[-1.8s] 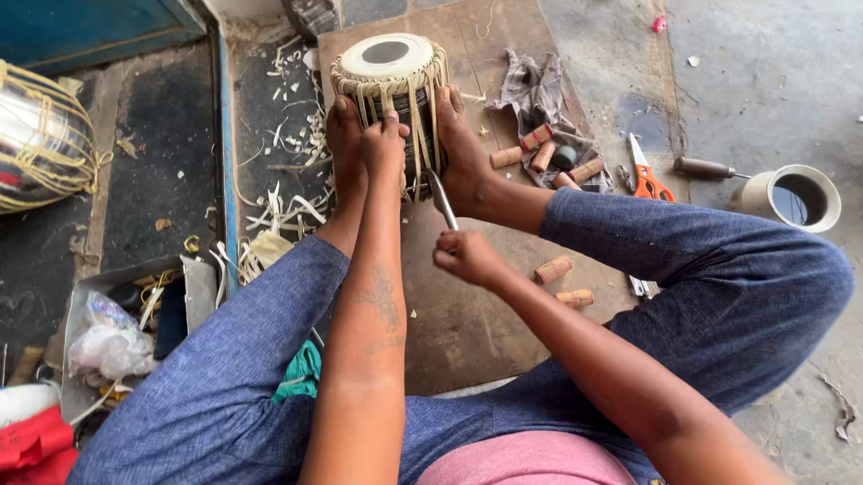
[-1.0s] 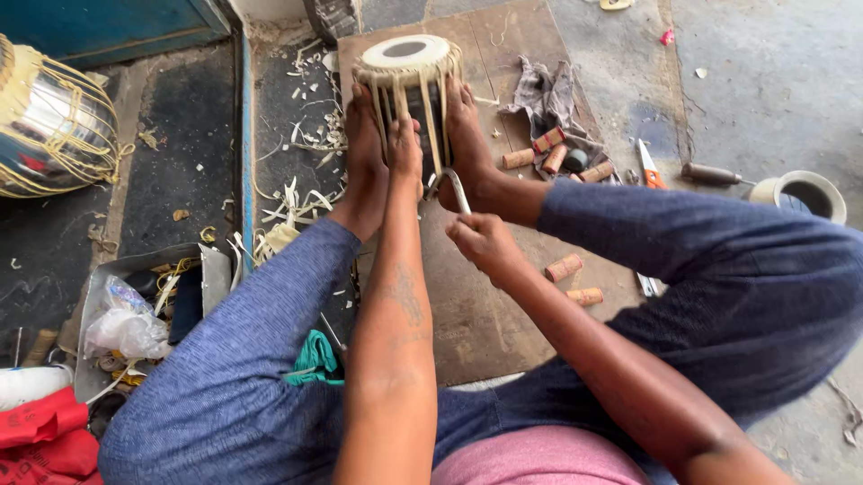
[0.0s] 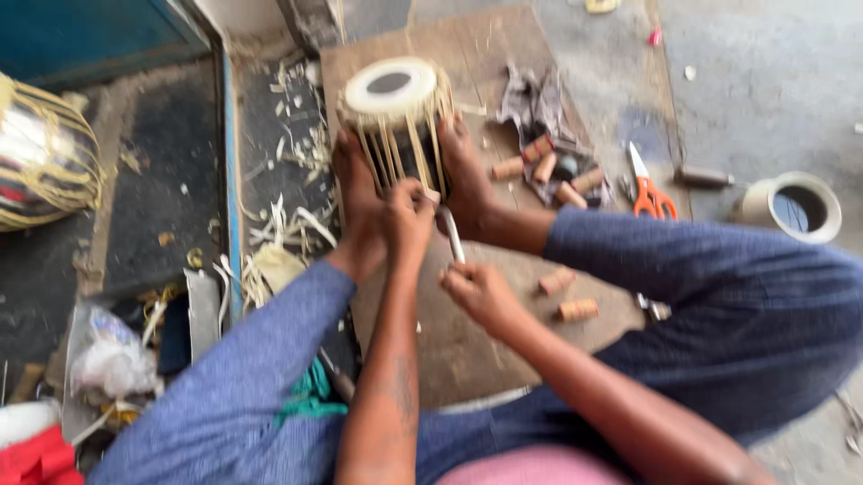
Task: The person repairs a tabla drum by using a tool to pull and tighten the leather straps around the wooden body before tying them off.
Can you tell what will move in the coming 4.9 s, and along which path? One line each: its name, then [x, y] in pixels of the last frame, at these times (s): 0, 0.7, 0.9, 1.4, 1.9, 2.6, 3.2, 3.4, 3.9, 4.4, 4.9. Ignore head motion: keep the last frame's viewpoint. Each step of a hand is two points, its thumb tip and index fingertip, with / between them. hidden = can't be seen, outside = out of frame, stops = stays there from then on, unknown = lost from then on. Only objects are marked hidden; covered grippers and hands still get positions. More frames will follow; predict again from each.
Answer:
wooden tabla drum with leather lacing: [399, 128] [390, 105] [396, 120] [399, 134] [415, 119] [403, 124] [401, 116] [396, 118] [393, 122] [403, 110] [403, 100]
metal hammer with hooked handle: [456, 247] [445, 228] [445, 204] [465, 240] [459, 239] [458, 239] [458, 185] [450, 221] [463, 245] [459, 230] [461, 217]
left hand: [429, 183]/[416, 175] [428, 141]/[412, 145] [417, 144]/[416, 161] [412, 132]/[399, 142] [438, 85]/[391, 31] [405, 86]/[351, 44] [409, 127]/[417, 142] [408, 132]/[415, 148] [408, 159]/[417, 164] [419, 125]/[418, 130] [431, 122]/[419, 126]
right hand: [444, 274]/[455, 292] [430, 271]/[450, 281] [424, 247]/[435, 251] [446, 273]/[451, 281] [446, 285]/[466, 292] [442, 279]/[462, 284] [422, 236]/[437, 240] [425, 264]/[440, 262] [453, 281]/[454, 296] [444, 250]/[453, 270] [448, 240]/[457, 261]

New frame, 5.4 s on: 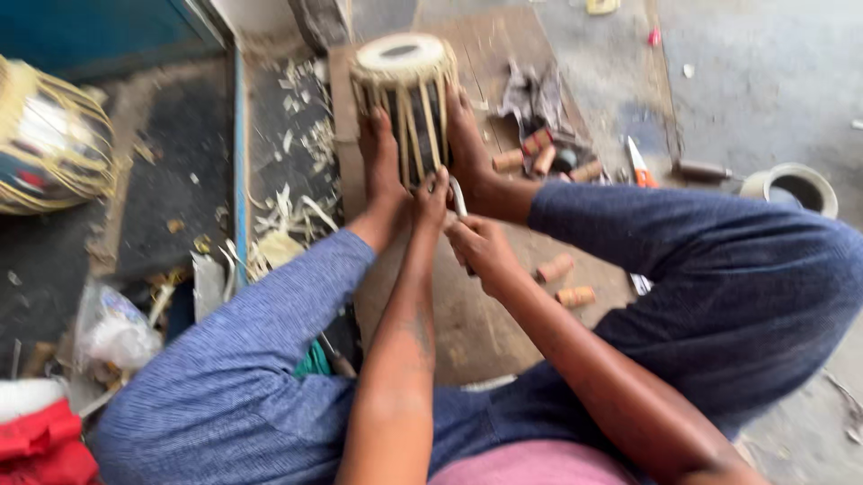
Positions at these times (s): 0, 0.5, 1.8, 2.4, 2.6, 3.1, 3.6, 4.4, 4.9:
wooden tabla drum with leather lacing: [407, 102] [403, 103] [403, 88] [402, 90] [398, 87] [394, 87] [405, 86] [408, 81] [425, 87]
metal hammer with hooked handle: [460, 206] [451, 197] [458, 199] [441, 176] [439, 141] [449, 198] [455, 191] [459, 195] [460, 201]
left hand: [439, 165]/[442, 179] [433, 132]/[425, 145] [430, 99]/[395, 62] [401, 95]/[412, 109] [396, 93]/[407, 108] [406, 98]/[411, 105] [399, 85]/[405, 91] [441, 69]/[406, 15] [445, 21]/outside
right hand: [449, 220]/[453, 242] [433, 227]/[448, 239] [438, 227]/[458, 237] [419, 216]/[435, 220] [415, 204]/[425, 203] [438, 216]/[447, 236] [443, 208]/[447, 227] [446, 230]/[464, 249] [445, 232]/[464, 250]

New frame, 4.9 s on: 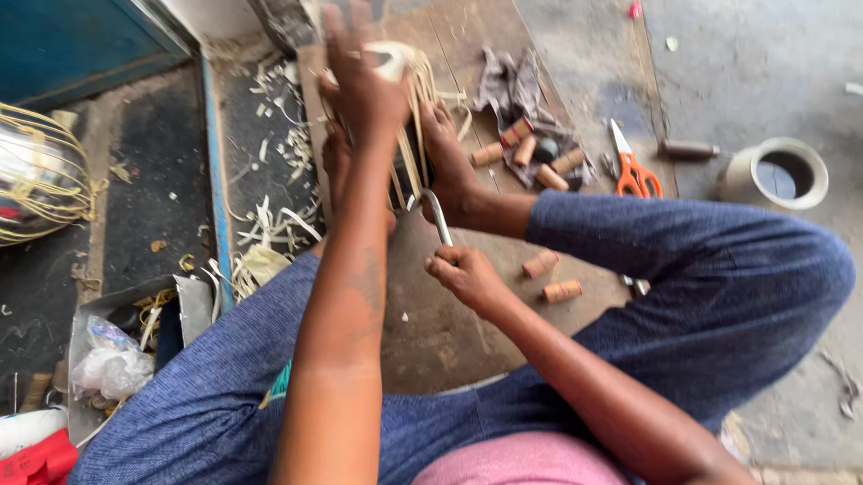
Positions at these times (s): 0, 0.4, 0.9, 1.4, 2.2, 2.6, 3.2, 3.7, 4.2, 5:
wooden tabla drum with leather lacing: [398, 115] [376, 108] [374, 111] [382, 99] [375, 120] [373, 98] [371, 114] [378, 128] [373, 120] [373, 116]
metal hammer with hooked handle: [442, 229] [432, 223] [426, 191] [431, 230] [431, 231] [431, 216] [440, 225] [439, 242] [428, 218] [432, 227]
left hand: [412, 47]/[353, 6] [406, 141]/[400, 164] [391, 142]/[394, 166] [396, 121]/[389, 126] [380, 128]/[388, 145] [385, 114]/[394, 133] [371, 134]/[336, 127] [393, 87]/[332, 44] [400, 145]/[399, 162] [392, 129]/[405, 150]
right hand: [428, 262]/[449, 279] [418, 268]/[436, 277] [407, 229]/[416, 237] [400, 273]/[413, 272] [411, 270]/[422, 270] [423, 247]/[429, 263] [434, 240]/[441, 259] [429, 275]/[447, 293] [408, 258]/[424, 259] [417, 276]/[429, 276]

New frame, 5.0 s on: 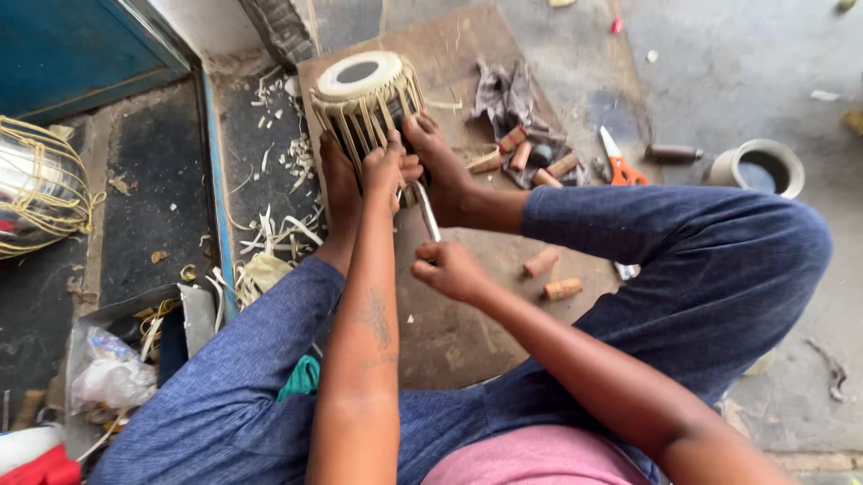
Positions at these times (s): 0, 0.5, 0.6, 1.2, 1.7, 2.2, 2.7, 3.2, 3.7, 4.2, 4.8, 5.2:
wooden tabla drum with leather lacing: [371, 121] [377, 125] [373, 128] [379, 98] [375, 110] [383, 136] [377, 126] [374, 120] [366, 118] [374, 115] [376, 101] [379, 109]
metal hammer with hooked handle: [430, 222] [424, 198] [422, 170] [440, 215] [433, 214] [445, 241] [441, 237] [416, 186] [425, 219] [426, 217] [433, 211] [435, 216]
left hand: [389, 133]/[402, 154] [383, 134]/[397, 149] [381, 139]/[396, 154] [383, 131]/[399, 140] [383, 131]/[394, 134] [378, 122]/[336, 83] [398, 136]/[365, 119] [394, 144]/[397, 163] [388, 119]/[400, 148] [375, 124]/[391, 141] [378, 118]/[391, 129] [380, 127]/[393, 136]
right hand: [417, 270]/[428, 270] [403, 247]/[420, 248] [402, 226]/[414, 228] [429, 252]/[436, 269] [422, 236]/[428, 252] [434, 271]/[446, 288] [428, 274]/[448, 284] [387, 237]/[392, 229] [417, 265]/[435, 266] [406, 256]/[418, 255] [421, 242]/[425, 257] [423, 246]/[434, 261]

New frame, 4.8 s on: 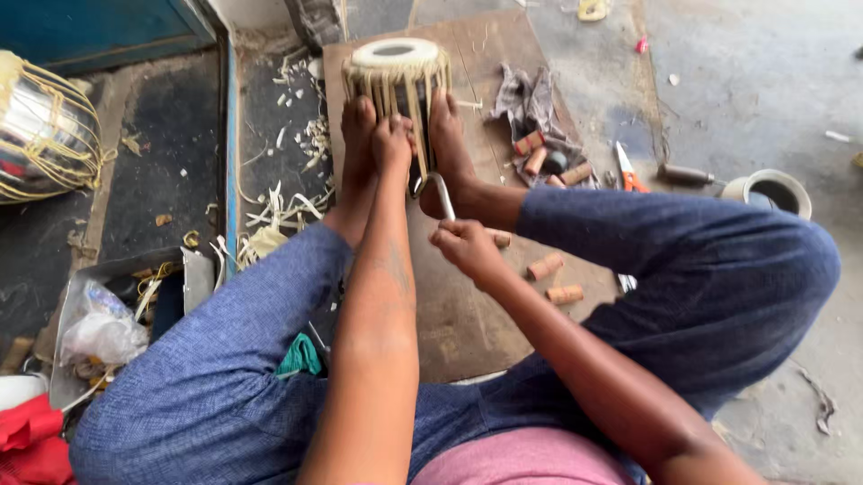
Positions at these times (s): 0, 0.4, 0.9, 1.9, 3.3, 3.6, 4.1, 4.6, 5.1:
metal hammer with hooked handle: [446, 207] [447, 214] [444, 211] [451, 210] [414, 256] [434, 149] [442, 200] [441, 217] [441, 210]
left hand: [399, 119]/[409, 131] [400, 127]/[411, 137] [418, 138]/[413, 158] [401, 100]/[352, 79] [399, 116]/[408, 136] [401, 120]/[411, 137] [400, 123]/[412, 139] [405, 123]/[414, 142] [405, 143]/[410, 164]
right hand: [432, 237]/[435, 252] [433, 241]/[442, 257] [428, 248]/[436, 257] [443, 252]/[465, 262] [413, 307]/[422, 305] [415, 203]/[421, 203] [439, 231]/[447, 245] [437, 233]/[442, 246] [445, 239]/[451, 254]

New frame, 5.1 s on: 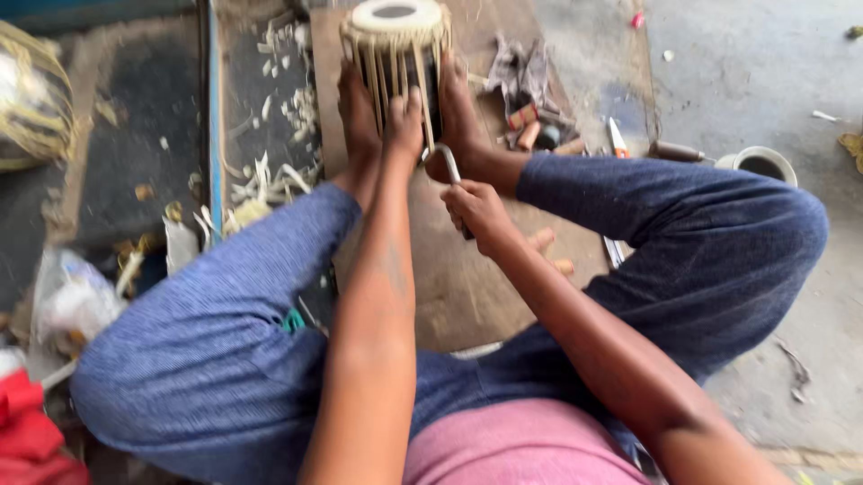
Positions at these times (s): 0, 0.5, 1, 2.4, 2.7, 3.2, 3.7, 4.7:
wooden tabla drum with leather lacing: [398, 67] [414, 81] [411, 75] [400, 87] [396, 83] [397, 76] [398, 82] [406, 81]
metal hammer with hooked handle: [453, 174] [464, 189] [443, 131] [423, 267] [413, 287] stops
leather strap end: hidden hidden hidden [463, 219] [453, 198] [438, 163] [416, 194] [421, 225]
left hand: [411, 106]/[413, 130] [442, 158]/[444, 173] [428, 113]/[425, 130] [398, 78]/[412, 97] [402, 76]/[416, 93] [404, 79]/[416, 99] [394, 91]/[405, 105] [426, 105]/[399, 43]
right hand: [450, 206]/[455, 221] [458, 215]/[456, 232] [411, 186]/[416, 188] [410, 321]/[416, 316] [440, 222]/[427, 208] [420, 147]/[414, 161] [420, 177]/[420, 195] [427, 190]/[430, 210]

